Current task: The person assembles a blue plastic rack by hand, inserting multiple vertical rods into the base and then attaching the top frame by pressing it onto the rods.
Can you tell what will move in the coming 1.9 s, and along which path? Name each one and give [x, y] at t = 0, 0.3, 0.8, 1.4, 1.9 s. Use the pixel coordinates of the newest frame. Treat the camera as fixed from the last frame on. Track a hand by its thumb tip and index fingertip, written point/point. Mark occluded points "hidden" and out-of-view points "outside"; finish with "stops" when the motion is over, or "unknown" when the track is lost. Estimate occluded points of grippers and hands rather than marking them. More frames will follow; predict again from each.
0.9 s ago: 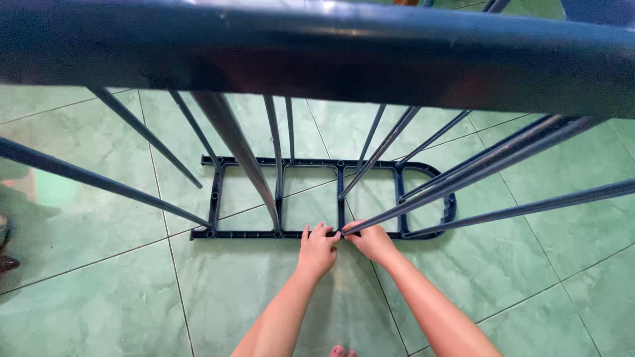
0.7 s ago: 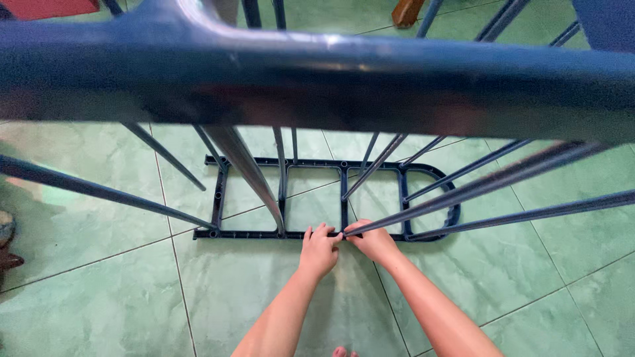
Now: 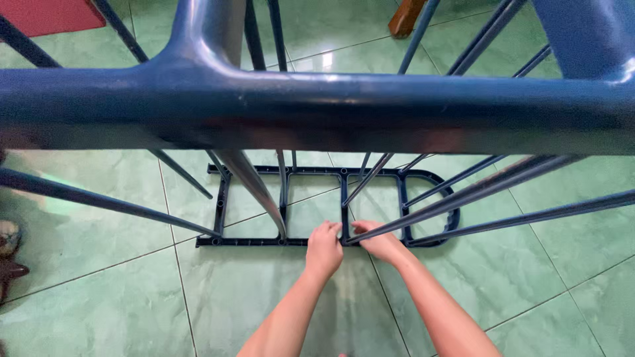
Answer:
blue plastic rod: [250, 181] [250, 181] [250, 181] [250, 181] [275, 206]
left hand: [335, 241]/[340, 224] [334, 202]/[337, 195] [320, 223]/[324, 204] [255, 270]/[255, 245] [274, 271]/[278, 245]
right hand: [362, 236]/[354, 223] [359, 189]/[361, 180] [370, 219]/[372, 214] [308, 256]/[308, 245] [284, 246]/[284, 238]

